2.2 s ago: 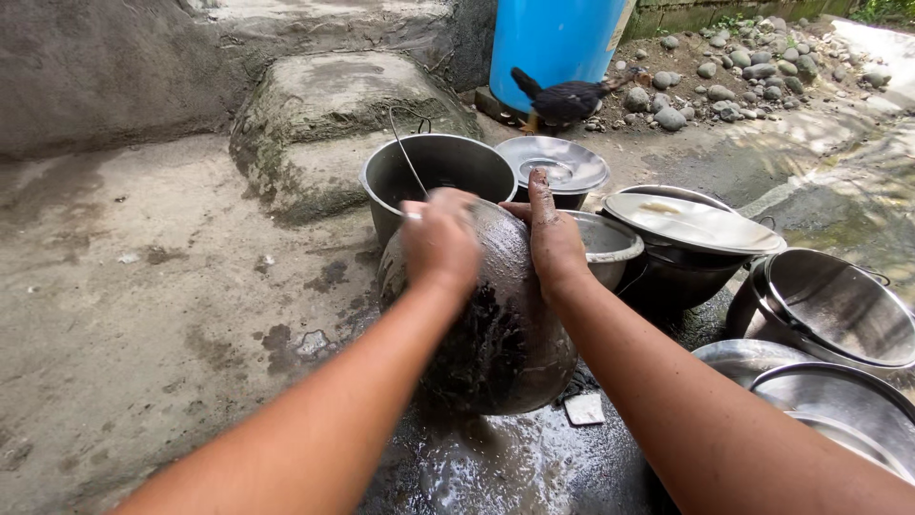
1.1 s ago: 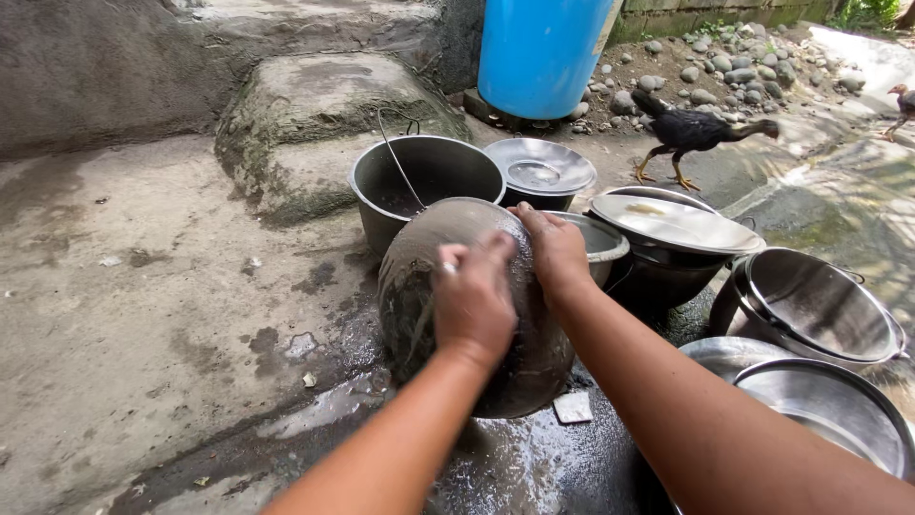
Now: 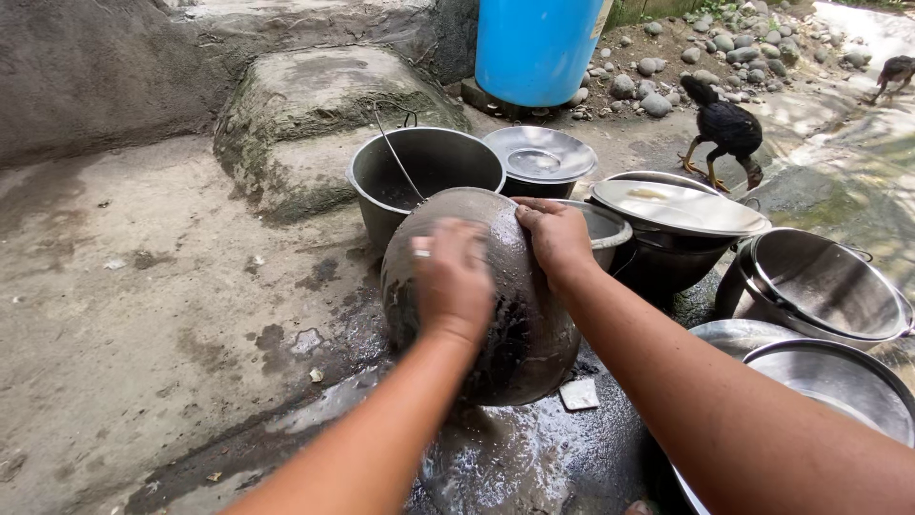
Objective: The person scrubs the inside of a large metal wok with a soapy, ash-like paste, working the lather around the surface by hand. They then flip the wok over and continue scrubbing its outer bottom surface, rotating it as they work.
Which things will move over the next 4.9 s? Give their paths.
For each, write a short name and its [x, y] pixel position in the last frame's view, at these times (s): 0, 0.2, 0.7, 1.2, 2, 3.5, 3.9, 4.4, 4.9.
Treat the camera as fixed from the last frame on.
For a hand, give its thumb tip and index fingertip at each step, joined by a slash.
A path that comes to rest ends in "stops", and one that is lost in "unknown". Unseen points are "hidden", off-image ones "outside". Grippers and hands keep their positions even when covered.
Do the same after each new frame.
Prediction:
left hand: [472, 242]/[478, 233] [477, 247]/[483, 234] [491, 254]/[500, 239] [469, 253]/[476, 222] [498, 252]/[514, 227] [408, 222]/[418, 205] [459, 227]/[470, 202] [473, 227]/[481, 197] [461, 239]/[462, 222]
right hand: [517, 208]/[508, 200] [520, 208]/[510, 200] [518, 207]/[508, 200] [511, 209]/[502, 202] [519, 189]/[500, 205] [486, 196]/[492, 204] [494, 194]/[497, 200] [500, 192]/[503, 200] [510, 194]/[509, 204]

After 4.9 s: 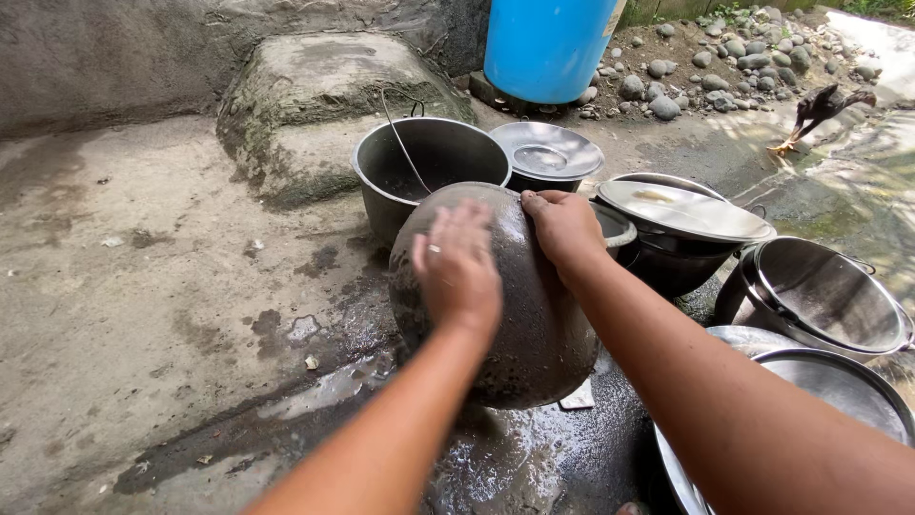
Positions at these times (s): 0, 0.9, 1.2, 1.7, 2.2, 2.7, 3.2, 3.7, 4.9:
small gray scouring pad: hidden [403, 255] [476, 263] [414, 305] hidden hidden hidden [428, 382] [496, 470]
left hand: [473, 236]/[475, 219] [412, 251]/[412, 249] [481, 278]/[481, 266] [419, 317]/[415, 315] [537, 474]/[540, 465] outside/[549, 498] [467, 503]/[482, 495] [428, 384]/[425, 380] [506, 495]/[492, 464]
right hand: [525, 193]/[523, 203] [548, 199]/[543, 205] [555, 201]/[550, 211] [551, 198]/[551, 208] stops

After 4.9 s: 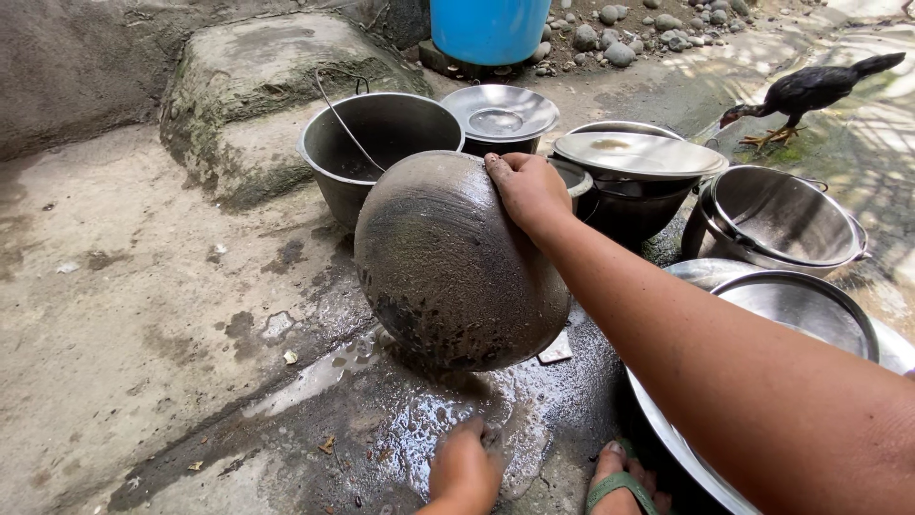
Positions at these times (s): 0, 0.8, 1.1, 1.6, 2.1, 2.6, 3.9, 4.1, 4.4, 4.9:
large soot-blackened metal wok: [462, 262] [473, 263] [473, 262] [483, 266] [477, 266] [455, 280] [459, 278] [440, 278] [437, 280] [443, 285]
small gray scouring pad: [486, 433] hidden hidden [474, 239] [406, 235] hidden [372, 198] [373, 189] [375, 174] [359, 178]
left hand: [499, 455]/[482, 428] [453, 199]/[431, 180] [452, 220]/[453, 205] [472, 253]/[468, 245] [417, 247]/[409, 234] [475, 261]/[481, 248] [386, 202]/[386, 199] [474, 206]/[477, 197] [383, 175]/[385, 176] [389, 184]/[385, 174]
right hand: [488, 155]/[493, 169] [509, 160]/[510, 166] [519, 162]/[521, 169] [528, 165]/[528, 174] [527, 170]/[527, 181] [535, 205]/[524, 219] [535, 207]/[530, 223] [513, 201]/[507, 213] [501, 201]/[498, 214] [503, 205]/[498, 220]

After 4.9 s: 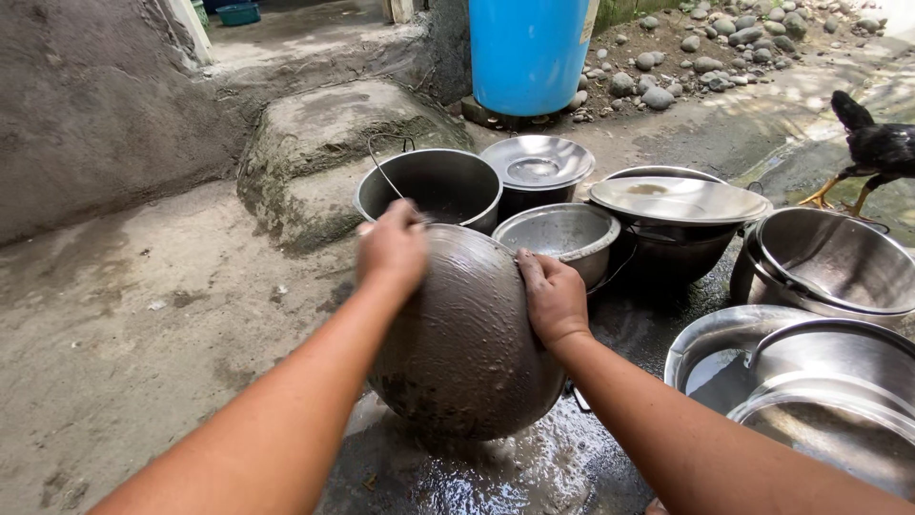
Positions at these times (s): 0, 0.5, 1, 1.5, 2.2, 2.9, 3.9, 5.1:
large soot-blackened metal wok: [466, 330] [456, 341] [447, 349] [450, 330] [454, 322] [473, 320] [481, 321] [489, 322]
small gray scouring pad: [387, 230] [372, 234] [358, 237] [356, 258] [353, 284] hidden [423, 237] [399, 272]
left hand: [415, 234]/[411, 225] [364, 246]/[358, 240] [353, 234]/[348, 234] [368, 242]/[369, 241] [347, 271]/[349, 271] [385, 277]/[387, 275] [436, 245]/[434, 239] [414, 276]/[413, 270]
right hand: [523, 253]/[519, 266] [484, 241]/[492, 255] [410, 242]/[438, 245] [468, 223]/[488, 239] [498, 221]/[511, 237] [521, 221]/[537, 238] [528, 224]/[539, 243] [541, 227]/[554, 246]

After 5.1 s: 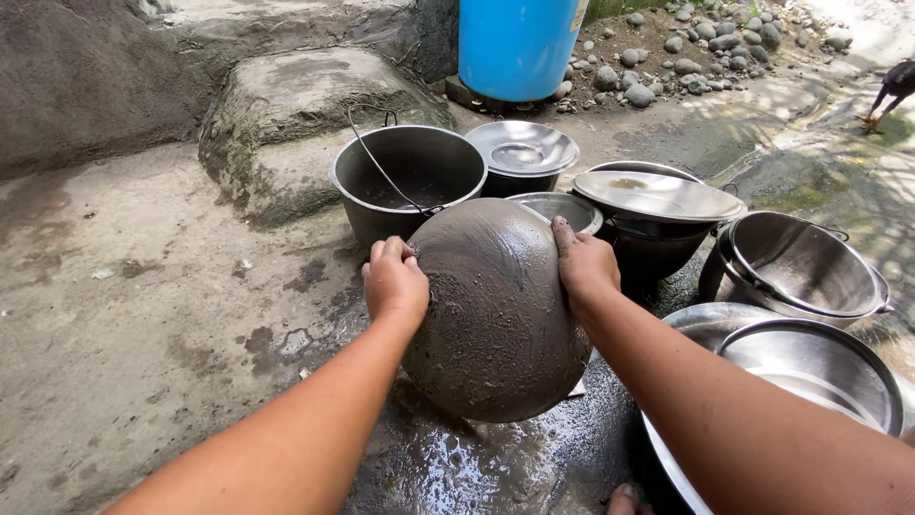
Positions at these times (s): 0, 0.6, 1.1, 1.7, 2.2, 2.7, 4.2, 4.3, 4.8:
large soot-blackened metal wok: [493, 309] [496, 311] [489, 307] [471, 311] [458, 307] [451, 314] [466, 310] [473, 313] [480, 311]
small gray scouring pad: [409, 252] [413, 275] [438, 244] hidden hidden hidden hidden hidden hidden
left hand: [423, 258]/[423, 251] [425, 283]/[422, 280] [442, 256]/[444, 253] [448, 213]/[442, 204] [382, 221]/[378, 221] [480, 216]/[469, 201] [486, 283]/[494, 276] [422, 251]/[425, 252] [454, 267]/[457, 262]
right hand: [555, 218]/[563, 239] [560, 222]/[571, 241] [553, 215]/[561, 235] [529, 218]/[535, 236] [519, 212]/[521, 226] [483, 207]/[490, 224] [517, 214]/[528, 230] [521, 212]/[532, 230] [532, 218]/[543, 234]

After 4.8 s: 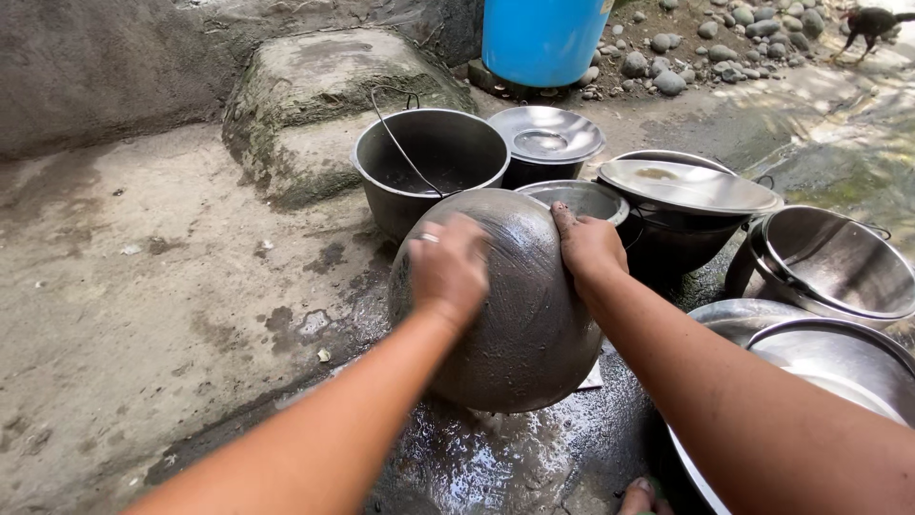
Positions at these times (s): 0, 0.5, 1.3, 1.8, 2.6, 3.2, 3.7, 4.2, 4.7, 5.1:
large soot-blackened metal wok: [495, 299] [495, 301] [493, 303] [485, 299] [491, 304] [494, 308] [486, 306] [473, 304] [462, 305] [484, 314]
small gray scouring pad: hidden hidden [477, 214] hidden hidden [428, 280] hidden hidden hidden [375, 291]
left hand: [471, 254]/[474, 249] [487, 268]/[494, 259] [489, 228]/[491, 218] [517, 299]/[535, 290] [482, 293]/[493, 285] [434, 287]/[431, 284] [449, 281]/[450, 278] [490, 252]/[492, 244] [498, 237]/[494, 223] [371, 245]/[369, 248]
right hand: [552, 207]/[561, 224] [550, 208]/[562, 228] [549, 204]/[558, 224] [536, 201]/[543, 222] [542, 205]/[546, 227] [556, 213]/[567, 232] [552, 214]/[568, 232] [534, 212]/[545, 224] [518, 207]/[526, 215] [564, 228]/[555, 243]

